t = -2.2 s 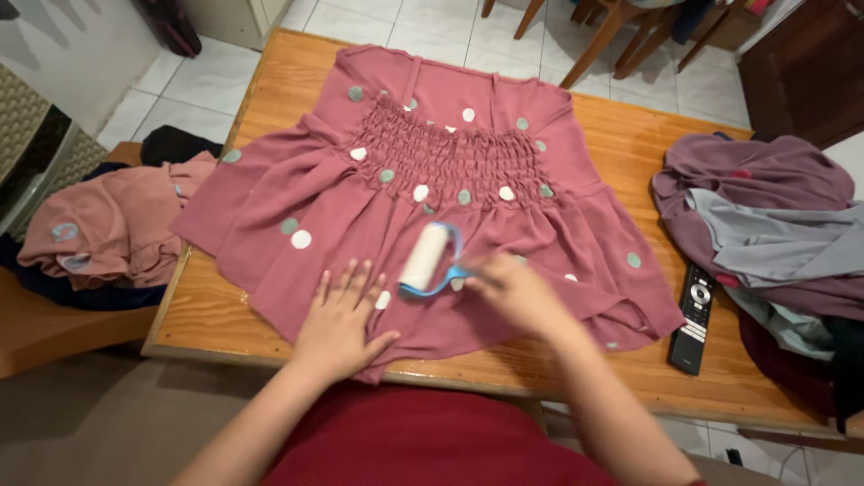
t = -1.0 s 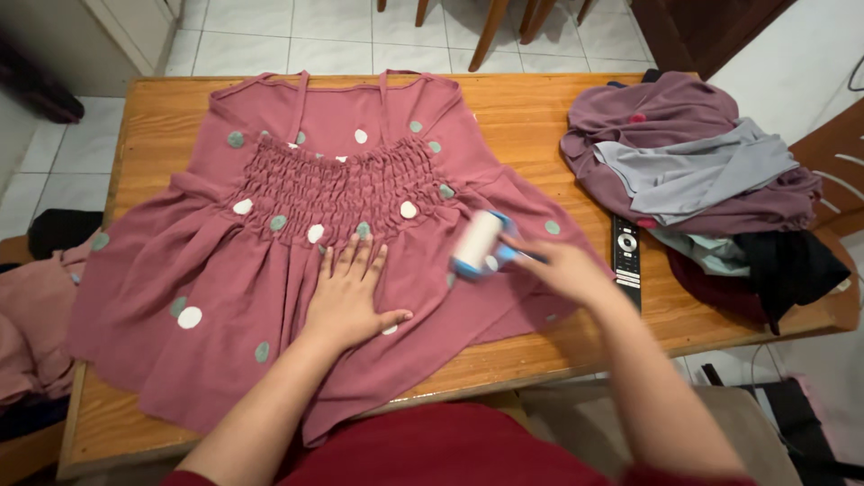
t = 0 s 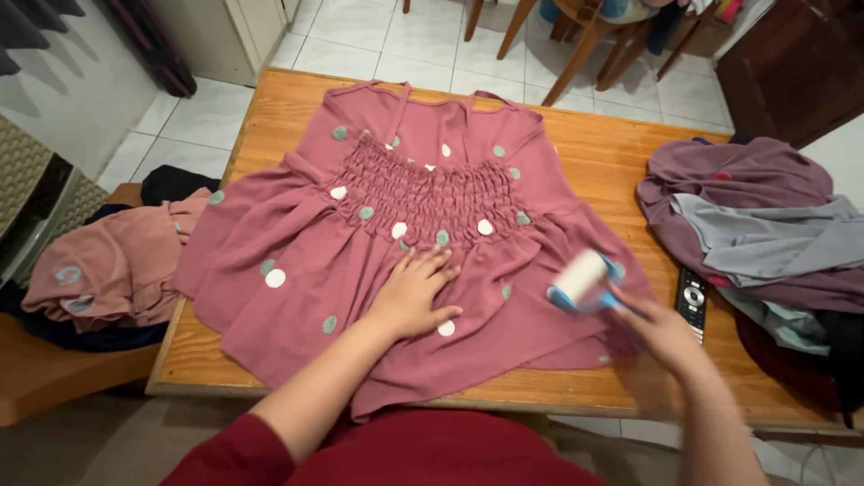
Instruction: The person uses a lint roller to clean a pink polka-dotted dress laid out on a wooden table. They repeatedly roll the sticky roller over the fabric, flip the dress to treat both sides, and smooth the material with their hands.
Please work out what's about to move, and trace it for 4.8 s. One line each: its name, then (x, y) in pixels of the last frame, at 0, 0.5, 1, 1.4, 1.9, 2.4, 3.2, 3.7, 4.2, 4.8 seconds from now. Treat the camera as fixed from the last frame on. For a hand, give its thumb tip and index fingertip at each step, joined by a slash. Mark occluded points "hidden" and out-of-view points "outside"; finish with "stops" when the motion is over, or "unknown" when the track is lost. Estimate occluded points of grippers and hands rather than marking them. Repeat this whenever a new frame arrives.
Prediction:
pink polka-dotted dress: (416, 243) (444, 242) (459, 250) (468, 245) (466, 249) (470, 244) (468, 262) (465, 250) (467, 268) (422, 256)
blue-handled lint roller: (589, 285) (522, 242) (553, 234) (323, 318) (503, 318) (400, 235) (437, 256) (374, 196) (521, 289) (428, 197)
left hand: (459, 314)/(456, 268) (372, 296)/(359, 259) (306, 307)/(285, 268) (297, 295)/(282, 284) (306, 307)/(286, 275) (296, 304)/(284, 293) (378, 277)/(322, 231) (378, 275)/(324, 232) (366, 294)/(345, 248) (404, 268)/(367, 213)
right hand: (616, 310)/(614, 289) (527, 279)/(554, 248) (566, 269)/(584, 238) (361, 332)/(345, 312) (540, 339)/(522, 310) (427, 254)/(419, 228) (462, 287)/(452, 256) (391, 223)/(383, 199) (556, 320)/(546, 293) (444, 224)/(440, 199)

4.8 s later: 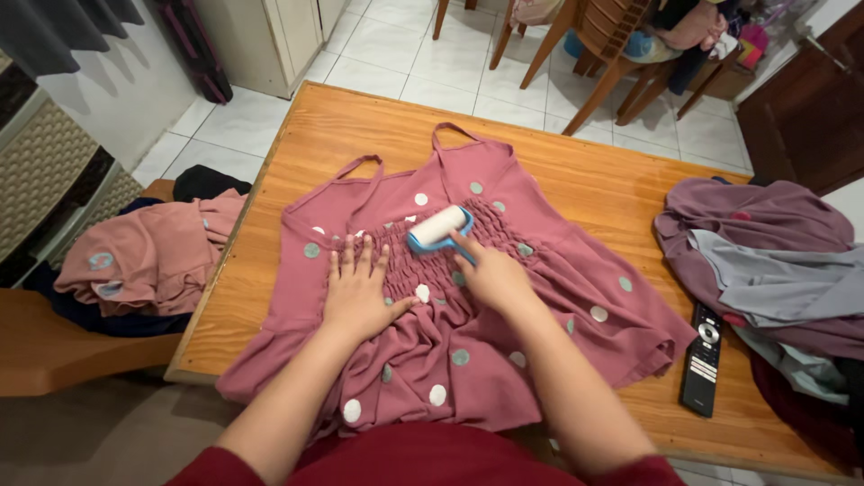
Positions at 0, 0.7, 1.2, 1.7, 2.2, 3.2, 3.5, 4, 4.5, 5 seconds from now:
pink polka-dotted dress: (435, 290) (428, 295) (421, 299) (425, 299) (382, 126) (436, 289) (436, 289) (420, 282) (407, 289) (404, 293)
blue-handled lint roller: (443, 232) (444, 220) (551, 317) (467, 158) outside (485, 333) (444, 326) (478, 320) (554, 343) (565, 330)
left hand: (416, 301)/(382, 245) (418, 320)/(387, 256) (310, 256)/(296, 225) (261, 286)/(253, 270) (149, 120)/(127, 88) (332, 330)/(323, 294) (367, 341)/(355, 293) (367, 344)/(355, 294) (285, 348)/(274, 293) (498, 417)/(502, 367)
right hand: (457, 260)/(454, 234) (459, 244)/(456, 219) (575, 345)/(575, 311) (485, 187)/(492, 177) (683, 78)/(712, 40) (520, 363)/(511, 329) (481, 339)/(465, 318) (509, 334)/(500, 315) (590, 366)/(580, 343) (596, 373)/(593, 345)

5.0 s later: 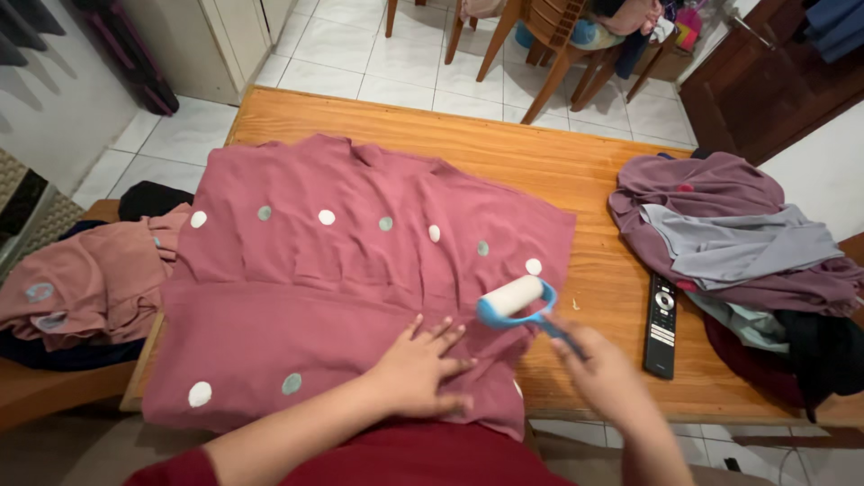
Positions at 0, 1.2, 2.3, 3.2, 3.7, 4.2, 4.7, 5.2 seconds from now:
pink polka-dotted dress: (358, 286) (363, 277) (363, 277) (362, 291) (402, 327) (403, 299) stops
blue-handled lint roller: (521, 305) (524, 288) (461, 203) (461, 254) (528, 273) (380, 302) (471, 286) (460, 219)
left hand: (464, 398)/(466, 349) (442, 279)/(419, 222) (443, 276)/(431, 218) (323, 287)/(313, 247) (395, 369)/(381, 313) (336, 321)/(334, 281) (336, 322)/(335, 278) (335, 317)/(331, 271)
right hand: (554, 343)/(549, 317) (553, 321)/(547, 291) (484, 205)/(485, 199) (477, 294)/(475, 285) (535, 308)/(544, 300) (413, 308)/(400, 294) (505, 292)/(494, 275) (495, 220)/(486, 212)

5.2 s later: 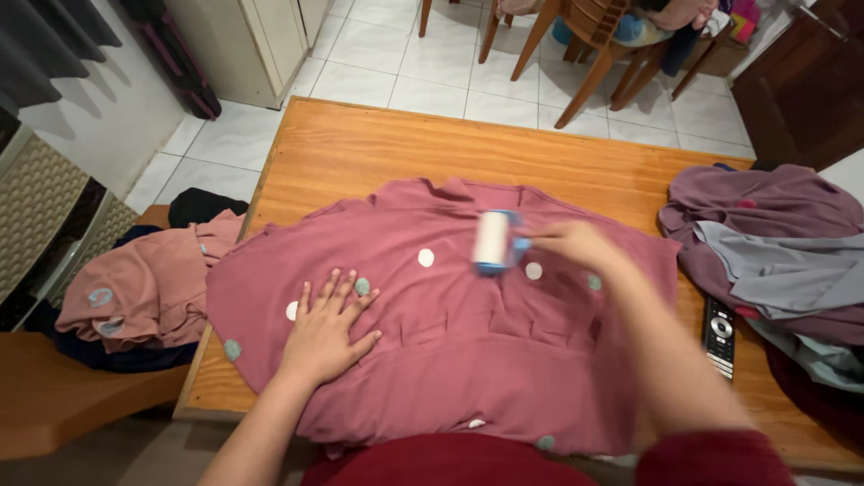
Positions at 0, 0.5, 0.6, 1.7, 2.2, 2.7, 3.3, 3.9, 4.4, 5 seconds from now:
pink polka-dotted dress: (439, 317) (439, 317) (439, 317) (461, 344) (483, 339) (469, 315) (469, 315) (462, 333) (457, 313) (457, 330)
blue-handled lint roller: (501, 242) (441, 247) (403, 239) (542, 288) (472, 327) (434, 316) (337, 274) (526, 298) (261, 311) (530, 339)
left hand: (376, 336)/(374, 290) (387, 343)/(341, 262) (386, 343)/(340, 264) (401, 442)/(394, 365) (333, 312)/(328, 274) (355, 388)/(328, 303) (351, 385)/(350, 359) (256, 302)/(251, 273) (251, 289)/(246, 259) (313, 286)/(296, 252)
right hand: (538, 244)/(528, 236) (475, 254)/(464, 242) (435, 243)/(424, 232) (543, 350)/(579, 287) (515, 347)/(505, 316) (468, 320)/(459, 306) (361, 279)/(354, 257) (555, 307)/(544, 280) (287, 312)/(274, 298) (563, 356)/(553, 329)

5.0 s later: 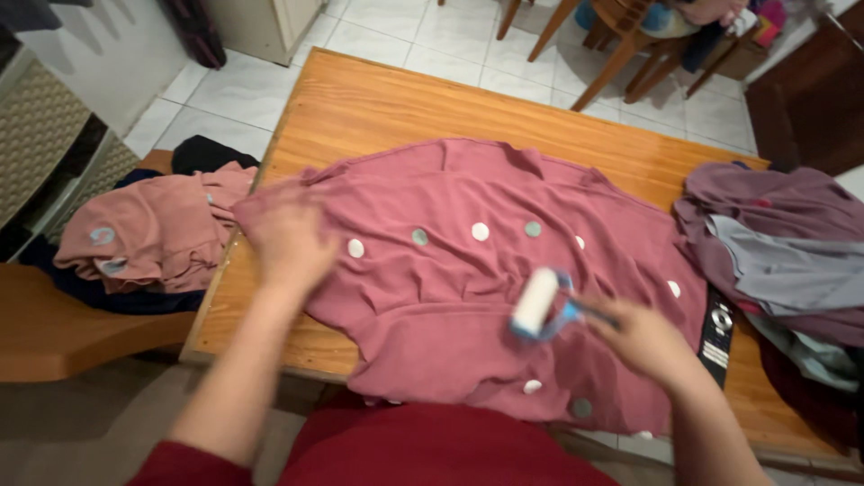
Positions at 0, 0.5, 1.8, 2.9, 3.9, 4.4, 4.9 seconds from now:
pink polka-dotted dress: (486, 281) (486, 281) (486, 281) (486, 281) (466, 293) (476, 277) (457, 275)
blue-handled lint roller: (547, 305) (421, 193) (578, 353) (641, 362) (629, 338) (690, 226) (602, 191)
left hand: (333, 234)/(317, 199) (414, 273)/(377, 209) (390, 295)/(393, 252) (318, 303)/(252, 293) (348, 335)/(357, 325) (359, 197)/(347, 182) (342, 189)/(338, 162)
right hand: (578, 323)/(570, 297) (438, 204)/(436, 188) (615, 379)/(602, 351) (648, 404)/(659, 384) (630, 385)/(637, 377) (689, 271)/(687, 262) (611, 228)/(619, 218)

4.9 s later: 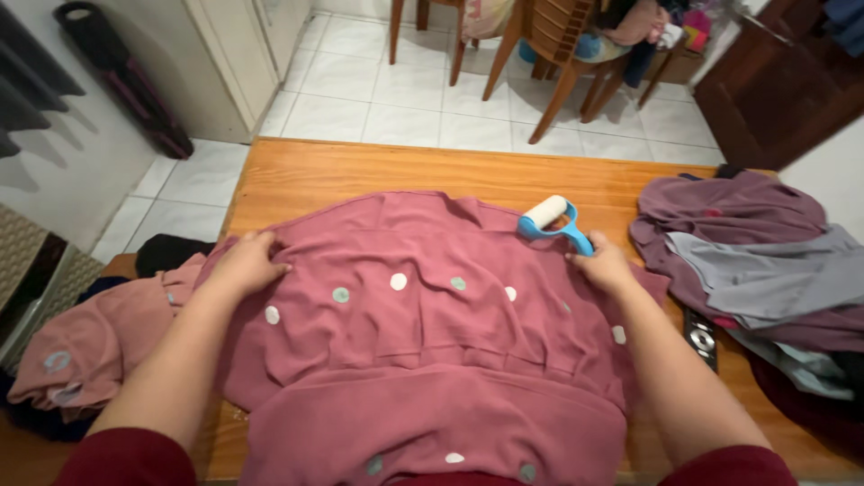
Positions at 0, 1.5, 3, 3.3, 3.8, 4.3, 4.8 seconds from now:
blue-handled lint roller: (553, 221) (418, 273) (572, 375) (447, 273) (587, 415) (527, 253) (615, 349)
left hand: (288, 269)/(281, 242) (363, 332)/(357, 285) (348, 388)/(312, 317) (448, 361)/(405, 290) (445, 388)/(415, 313) (503, 371)/(500, 305) (503, 368)/(502, 314)
right hand: (570, 257)/(576, 246) (451, 307)/(455, 271) (605, 389)/(587, 357) (465, 302)/(462, 273) (614, 450)/(609, 414) (538, 275)/(538, 255) (637, 385)/(632, 358)

